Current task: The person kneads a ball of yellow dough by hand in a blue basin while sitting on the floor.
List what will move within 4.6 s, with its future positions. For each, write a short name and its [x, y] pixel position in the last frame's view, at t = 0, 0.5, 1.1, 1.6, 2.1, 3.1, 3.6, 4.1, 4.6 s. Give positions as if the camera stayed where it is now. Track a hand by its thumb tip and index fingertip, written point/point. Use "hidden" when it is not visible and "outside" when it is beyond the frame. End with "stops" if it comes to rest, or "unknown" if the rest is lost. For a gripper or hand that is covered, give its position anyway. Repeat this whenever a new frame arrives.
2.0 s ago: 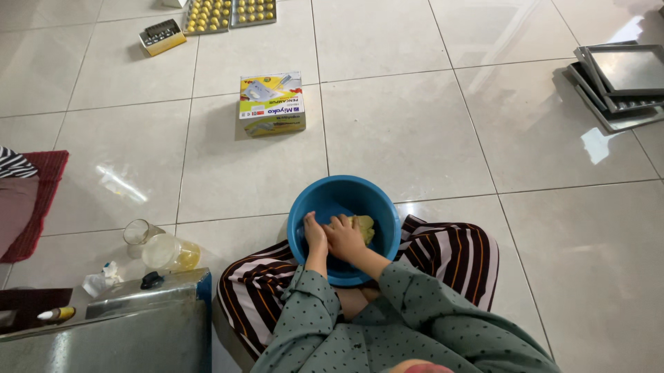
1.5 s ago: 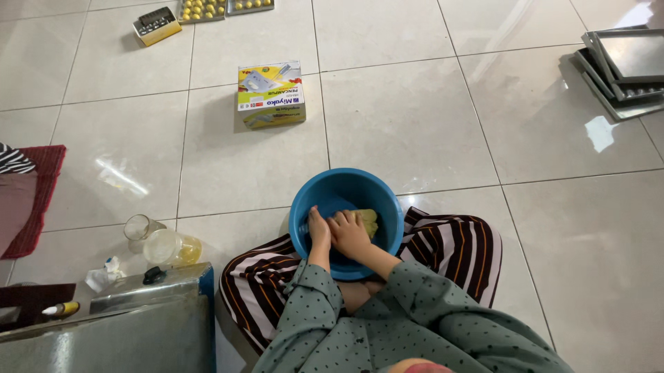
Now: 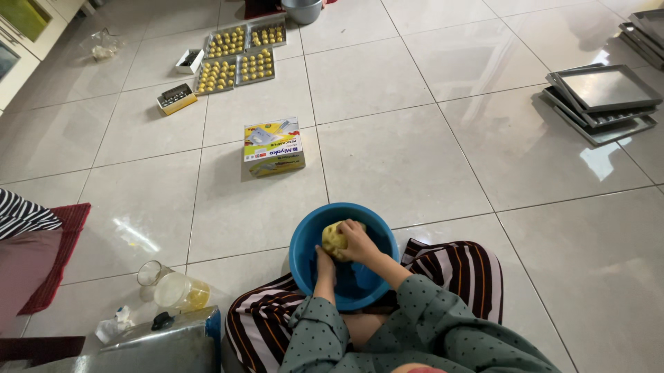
yellow dough ball: [337, 239] [344, 247] [344, 245] [350, 257] [351, 262] [349, 268] [343, 247] [351, 253] [353, 263]
left hand: [316, 239]/[325, 251] [317, 242]/[326, 242] [315, 239]/[318, 240] [324, 240]/[327, 242] [325, 238]/[326, 239] [319, 240]/[326, 254] [325, 236]/[325, 237] stops
right hand: [340, 253]/[338, 235] [327, 238]/[328, 229] [326, 232]/[333, 234] [332, 243]/[339, 239] [333, 247]/[339, 244] [343, 272]/[346, 250] [338, 244]/[345, 242] [326, 239]/[329, 234] [330, 264]/[332, 251]

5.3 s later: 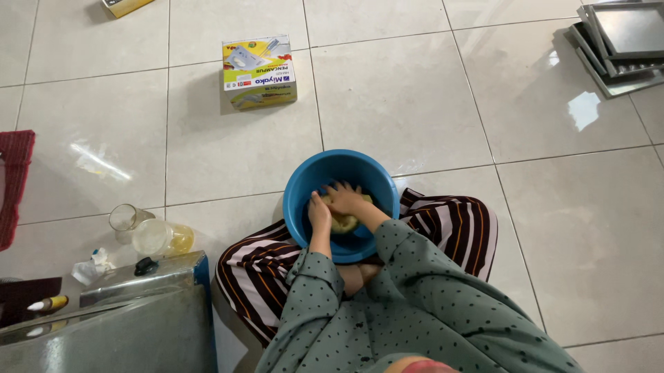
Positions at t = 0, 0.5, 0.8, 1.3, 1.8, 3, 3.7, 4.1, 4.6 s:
yellow dough ball: [345, 212] [350, 221] [343, 215] [341, 203] [348, 210] [346, 213] [345, 215] [336, 194] [343, 201]
right hand: [321, 205]/[324, 191] [334, 230]/[329, 206] [339, 212]/[339, 196] [328, 196]/[325, 181] [324, 212]/[320, 201] [323, 219]/[322, 200] [328, 219]/[329, 195] [337, 205]/[347, 187] [319, 194]/[318, 180]

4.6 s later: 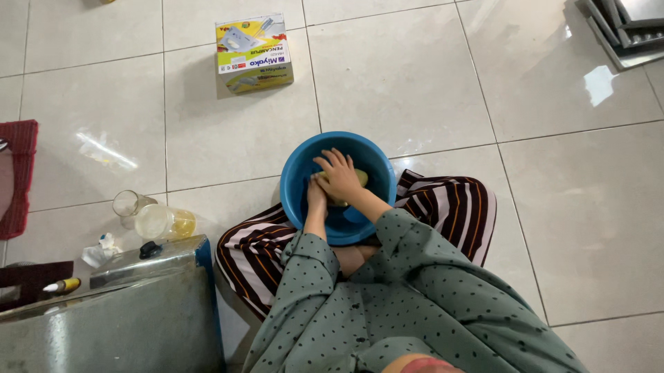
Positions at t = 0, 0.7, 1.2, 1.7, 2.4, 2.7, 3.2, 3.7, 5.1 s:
yellow dough ball: [341, 184] [347, 198] [343, 205] [339, 189] [346, 193] [340, 200] [341, 199] [345, 195] [348, 206]
left hand: [311, 170]/[313, 174] [309, 177]/[316, 178] [307, 177]/[317, 180] [334, 169]/[327, 167] [346, 167]/[342, 168] [356, 197]/[343, 184] [349, 191]/[346, 181] [351, 170]/[344, 170] [338, 195]/[340, 180]
right hand: [316, 177]/[315, 163] [322, 199]/[324, 187] [323, 209]/[328, 187] [342, 195]/[337, 175] [359, 176]/[356, 166] [357, 180]/[354, 170] [356, 180]/[354, 169] [359, 179]/[357, 169] [335, 186]/[334, 179]

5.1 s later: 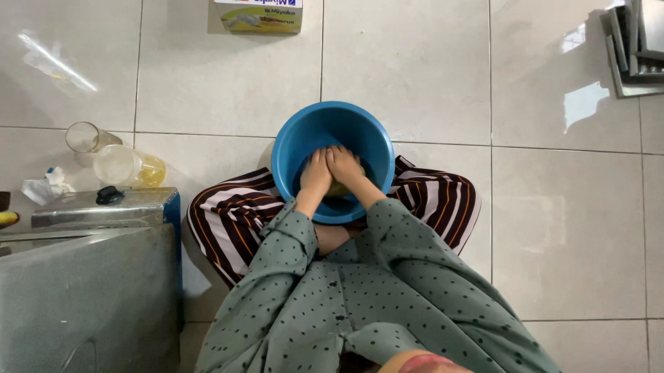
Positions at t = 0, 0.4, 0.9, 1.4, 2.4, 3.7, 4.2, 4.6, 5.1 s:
yellow dough ball: [334, 179] [331, 183] [327, 179] [328, 177] [330, 181] [333, 169] [330, 162] [322, 171] [323, 173]
left hand: [326, 166]/[330, 152] [324, 173]/[322, 157] [320, 164]/[323, 150] [322, 160]/[324, 147] [312, 150]/[308, 153] [329, 148]/[329, 136] [346, 160]/[341, 155] [341, 167]/[336, 159] [346, 171]/[337, 164]
right hand: [325, 156]/[324, 149] [322, 163]/[322, 156] [320, 157]/[324, 152] [321, 152]/[326, 149] [315, 179]/[320, 154] [324, 195]/[319, 173] [357, 166]/[351, 154] [354, 166]/[349, 155] [358, 168]/[355, 156]

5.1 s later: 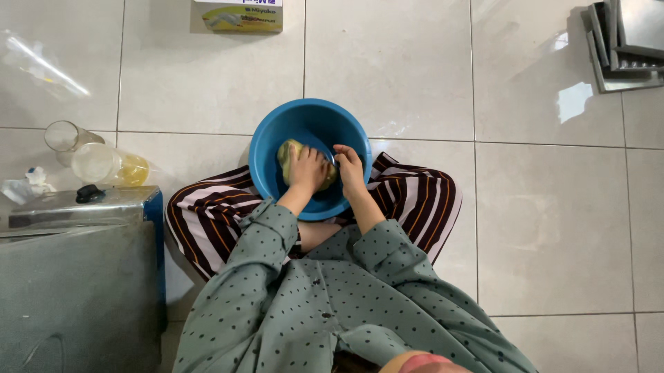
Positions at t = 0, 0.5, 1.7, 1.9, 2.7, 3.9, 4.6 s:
yellow dough ball: [306, 165] [309, 160] [312, 169] [314, 174] [317, 173] [319, 161] [317, 164]
left hand: [329, 163]/[320, 155] [331, 154]/[330, 153] [277, 137]/[284, 139] [277, 140]/[285, 141] [282, 144]/[290, 151] [320, 137]/[316, 139] [315, 135]/[314, 143]
right hand: [337, 158]/[334, 147] [337, 160]/[333, 149] [295, 137]/[300, 134] [299, 148]/[302, 142] [307, 168]/[308, 150] [315, 147]/[315, 138] [320, 148]/[317, 138]

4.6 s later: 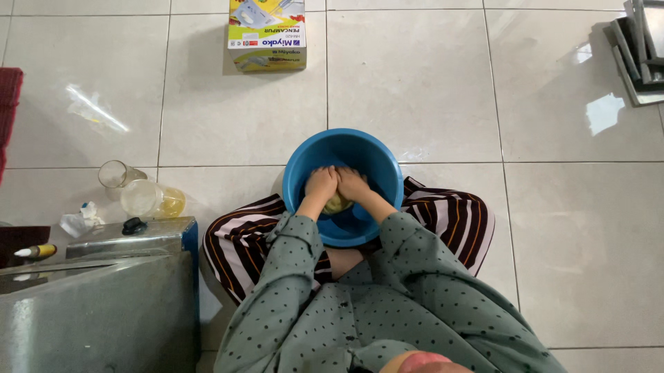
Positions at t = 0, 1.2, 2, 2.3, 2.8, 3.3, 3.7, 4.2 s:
yellow dough ball: [335, 194] [338, 205] [344, 182] [339, 184] [341, 185] [345, 190] [344, 186] [340, 192]
left hand: [333, 167]/[332, 173] [310, 168]/[310, 167] [320, 160]/[326, 165] [323, 165]/[323, 167] [309, 164]/[321, 168] [315, 160]/[325, 168] [324, 169]/[323, 169] [324, 175]/[323, 171]
right hand: [337, 179]/[334, 168] [314, 210]/[321, 184] [333, 194]/[334, 181] [334, 157]/[334, 153] [322, 167]/[328, 169] [325, 187]/[326, 175] [348, 159]/[353, 157] [342, 168]/[349, 175]

